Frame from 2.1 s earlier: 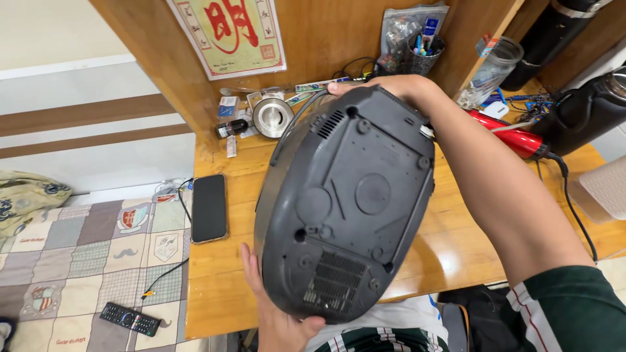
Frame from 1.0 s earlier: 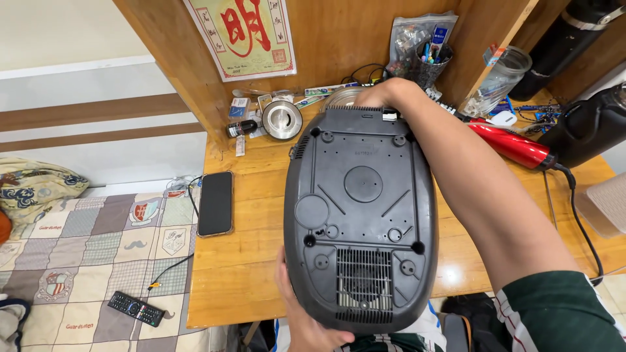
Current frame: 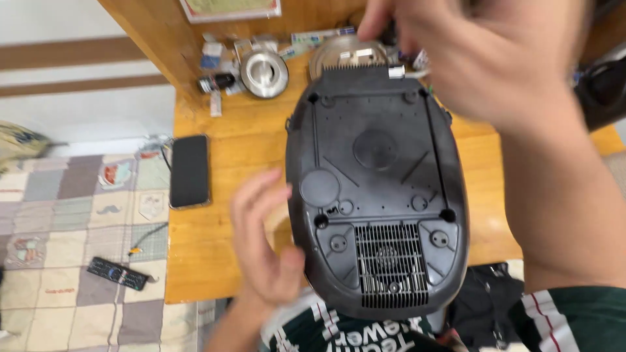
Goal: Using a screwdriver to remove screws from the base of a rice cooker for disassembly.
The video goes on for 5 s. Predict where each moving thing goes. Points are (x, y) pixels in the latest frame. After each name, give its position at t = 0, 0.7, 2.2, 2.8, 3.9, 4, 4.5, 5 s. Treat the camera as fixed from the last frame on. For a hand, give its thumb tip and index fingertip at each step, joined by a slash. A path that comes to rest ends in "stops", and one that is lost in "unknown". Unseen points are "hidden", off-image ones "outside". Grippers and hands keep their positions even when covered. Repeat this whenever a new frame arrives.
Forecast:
black-handled screwdriver: hidden (322, 202) (300, 209) (311, 200) (310, 185) (307, 186) (301, 202) (308, 204)
left hand: (317, 237)/(290, 189) (315, 215)/(290, 221) (310, 225)/(308, 208) (314, 217)/(313, 204) (314, 210)/(304, 206) (315, 214)/(310, 206) (310, 215)/(315, 200) (320, 232)/(308, 201)

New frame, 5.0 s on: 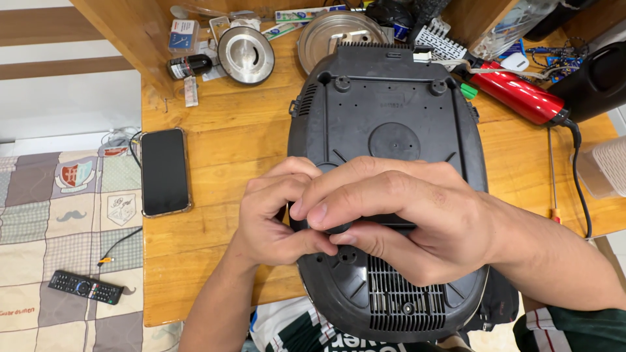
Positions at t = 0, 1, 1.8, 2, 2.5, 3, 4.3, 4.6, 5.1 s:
black-handled screwdriver: (334, 228) (327, 230) (332, 234) (333, 234) (333, 235) (332, 234) hidden hidden (340, 241)
left hand: (337, 252)/(318, 213) (333, 251)/(306, 227) (336, 257)/(308, 229) (336, 258)/(308, 229) (337, 261)/(308, 230) (337, 258)/(313, 229) (326, 243)/(335, 221) (324, 229)/(335, 225) (343, 250)/(310, 229)
right hand: (345, 231)/(320, 215) (347, 229)/(317, 218) (349, 230)/(323, 219) (349, 232)/(325, 219) (350, 232)/(325, 219) (350, 233)/(324, 220) (323, 245)/(321, 221) (323, 252)/(318, 231) (324, 270)/(321, 231)

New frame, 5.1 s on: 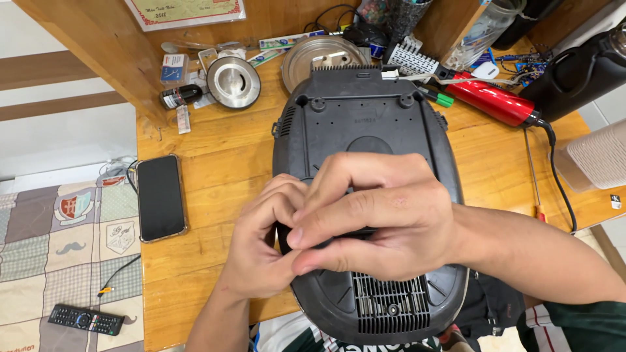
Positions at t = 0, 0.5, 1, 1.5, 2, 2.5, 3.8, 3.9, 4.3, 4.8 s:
black-handled screwdriver: (313, 244) (313, 240) (303, 227) (311, 238) (306, 240) hidden (311, 228) (311, 225) (317, 221) (327, 218)
left hand: (321, 254)/(293, 238) (308, 245)/(307, 235) (287, 238)/(328, 221) (329, 258)/(296, 222) (321, 252)/(322, 228) (326, 253)/(309, 228) (292, 236)/(324, 218) (303, 241)/(321, 218) (308, 228)/(314, 212) (324, 254)/(295, 211)
right hand: (301, 272)/(295, 237) (300, 271)/(280, 234) (305, 243)/(282, 216) (306, 269)/(283, 227) (310, 258)/(285, 233) (303, 251)/(286, 229) (309, 245)/(283, 214) (313, 251)/(285, 212) (308, 255)/(287, 207) (307, 254)/(285, 209)

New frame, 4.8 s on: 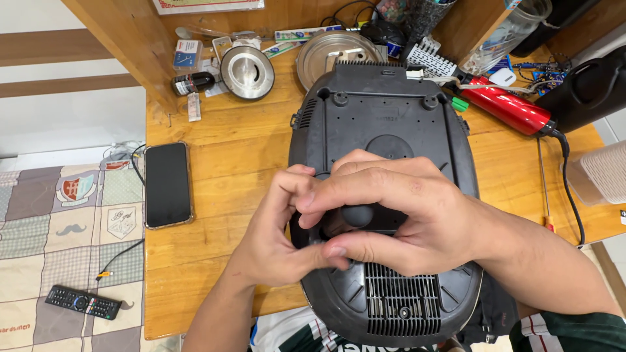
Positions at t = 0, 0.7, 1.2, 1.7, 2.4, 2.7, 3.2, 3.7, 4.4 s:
black-handled screwdriver: (352, 217) (329, 221) (336, 219) (343, 217) (355, 207) (479, 174) (565, 246) (511, 228) (510, 228)
left hand: (340, 252)/(312, 207) (333, 245)/(332, 216) (340, 263)/(316, 206) (319, 256)/(330, 206) (309, 238)/(330, 218) (315, 237)/(345, 218) (335, 234)/(341, 230) (340, 230)/(342, 228) (342, 231)/(342, 228)
right hand: (329, 252)/(310, 205) (327, 258)/(305, 203) (329, 252)/(304, 204) (326, 253)/(308, 205) (358, 231)/(326, 174) (499, 200)/(553, 115) (606, 260)/(612, 249) (504, 244)/(526, 210) (517, 246)/(554, 211)

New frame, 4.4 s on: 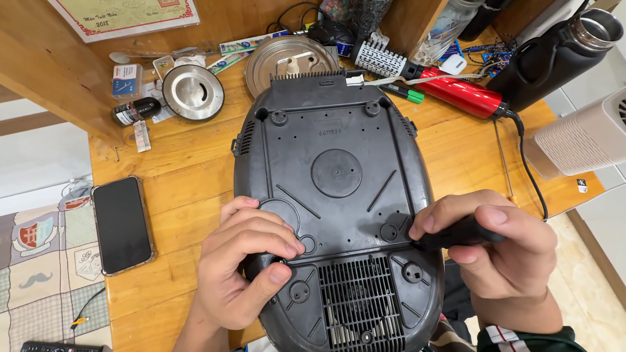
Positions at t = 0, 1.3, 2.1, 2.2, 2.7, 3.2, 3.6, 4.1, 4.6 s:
black-handled screwdriver: (454, 235) (456, 237) (462, 237) (461, 237) (465, 237) (460, 248) (466, 251) (466, 242) (462, 236)
right hand: (464, 251)/(489, 216) (479, 250)/(492, 222) (474, 254)/(515, 229) (477, 252)/(515, 228) (477, 253)/(520, 231) (454, 272)/(513, 250) (456, 269)/(517, 253) (475, 259)/(516, 232) (476, 250)/(510, 220)

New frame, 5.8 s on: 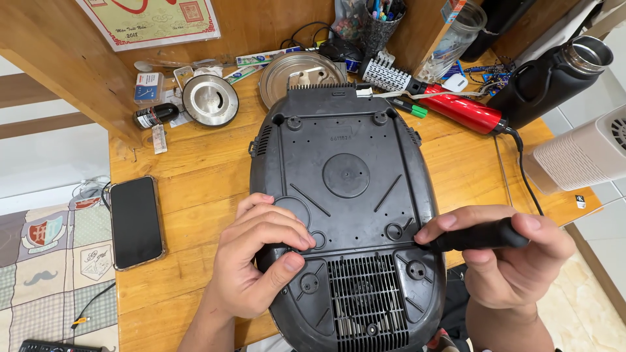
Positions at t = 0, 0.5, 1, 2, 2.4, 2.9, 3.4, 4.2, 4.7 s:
right hand: (480, 255)/(521, 227) (480, 255)/(524, 230) (478, 252)/(522, 225) (477, 258)/(529, 237) (467, 263)/(529, 245) (470, 264)/(536, 247) (469, 263)/(531, 248) (474, 262)/(530, 244) (475, 260)/(530, 244)

